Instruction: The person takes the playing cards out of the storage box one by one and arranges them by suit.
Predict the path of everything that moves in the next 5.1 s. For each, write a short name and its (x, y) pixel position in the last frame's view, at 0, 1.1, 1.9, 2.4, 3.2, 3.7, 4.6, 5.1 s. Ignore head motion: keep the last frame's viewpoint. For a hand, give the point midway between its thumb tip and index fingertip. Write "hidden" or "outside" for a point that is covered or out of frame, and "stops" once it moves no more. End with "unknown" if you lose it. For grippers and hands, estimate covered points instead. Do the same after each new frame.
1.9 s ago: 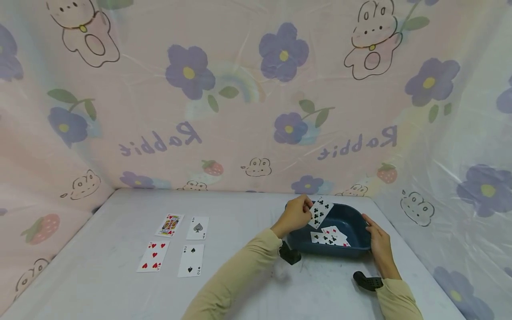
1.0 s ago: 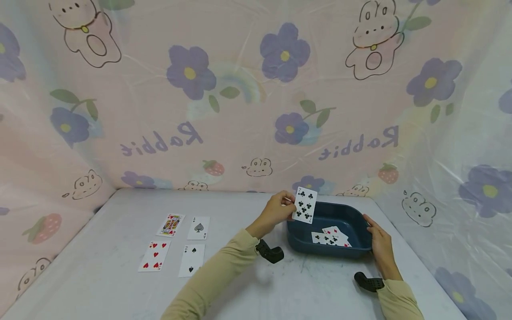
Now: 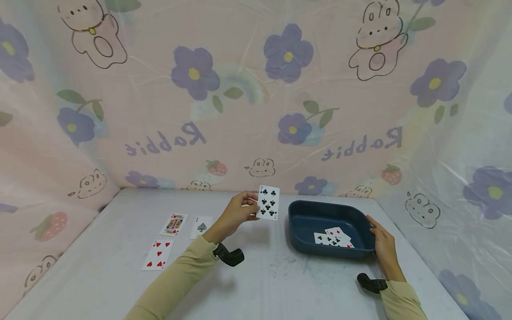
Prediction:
eight of clubs playing card: (268, 203) (233, 213) (231, 226) (232, 229) stops
left hand: (261, 205) (225, 215) (224, 227) (224, 228) (231, 224) (256, 216) (319, 228) (329, 230)

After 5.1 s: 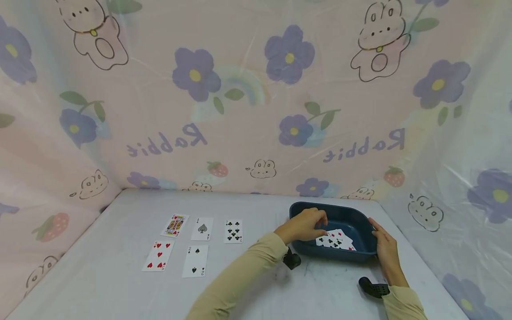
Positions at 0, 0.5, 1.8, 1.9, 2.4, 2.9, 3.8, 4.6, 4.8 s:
black clubs playing card: (328, 241) (329, 242) (331, 241) (332, 241) (332, 241) (332, 240) (331, 237) (322, 218) (319, 214)
left hand: (330, 232) (330, 236) (331, 242) (331, 243) (332, 243) (333, 243) (331, 232) (317, 216) (314, 214)

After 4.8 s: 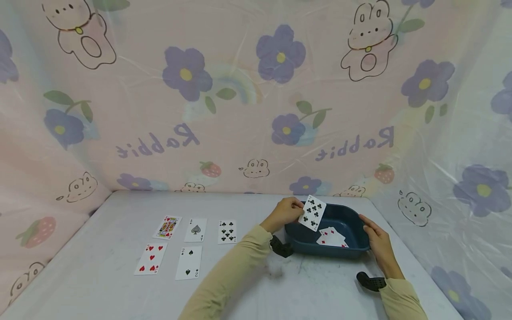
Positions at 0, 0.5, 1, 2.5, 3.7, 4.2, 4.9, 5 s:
black clubs playing card: (312, 212) (305, 206) (288, 204) (229, 227) (221, 263) (221, 261) (223, 263) (227, 261)
left hand: (307, 212) (299, 208) (283, 203) (225, 225) (217, 261) (217, 261) (218, 260) (220, 258)

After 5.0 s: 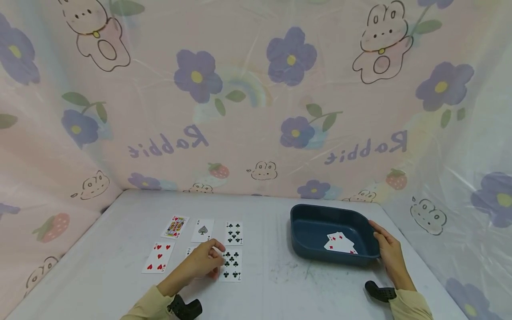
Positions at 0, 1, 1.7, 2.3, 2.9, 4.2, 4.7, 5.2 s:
left hand: (227, 259) (261, 232) (299, 223) (329, 221) (344, 229) (351, 244) (348, 243) (344, 246)

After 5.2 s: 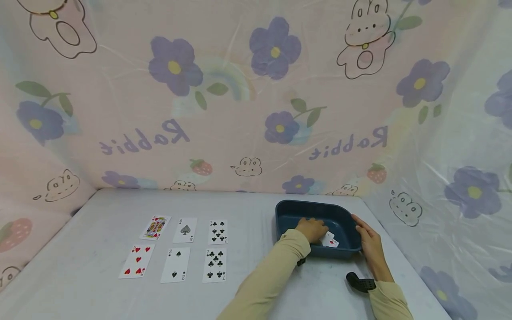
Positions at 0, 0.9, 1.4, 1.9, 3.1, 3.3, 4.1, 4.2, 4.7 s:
four of diamonds playing card: (329, 240) (321, 238) (318, 237) (319, 236) (311, 218) (313, 217) (308, 205) (305, 205) (297, 200)
left hand: (328, 241) (319, 240) (314, 236) (316, 235) (309, 220) (308, 218) (303, 210) (301, 209) (292, 205)

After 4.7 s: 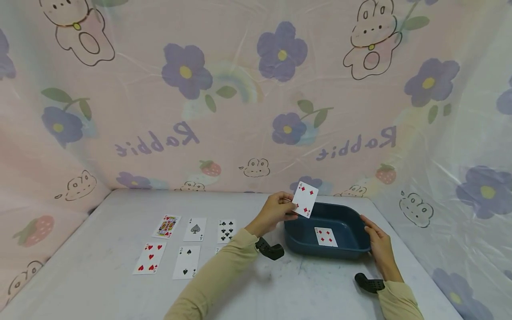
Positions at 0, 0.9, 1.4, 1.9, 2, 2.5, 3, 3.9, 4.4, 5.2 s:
four of diamonds playing card: (304, 199) (276, 198) (261, 205) (258, 216) (258, 218) (261, 225) (263, 228) stops
left hand: (299, 204) (272, 206) (257, 211) (254, 221) (254, 222) (257, 228) (261, 231) (264, 227) (282, 214) (309, 204)

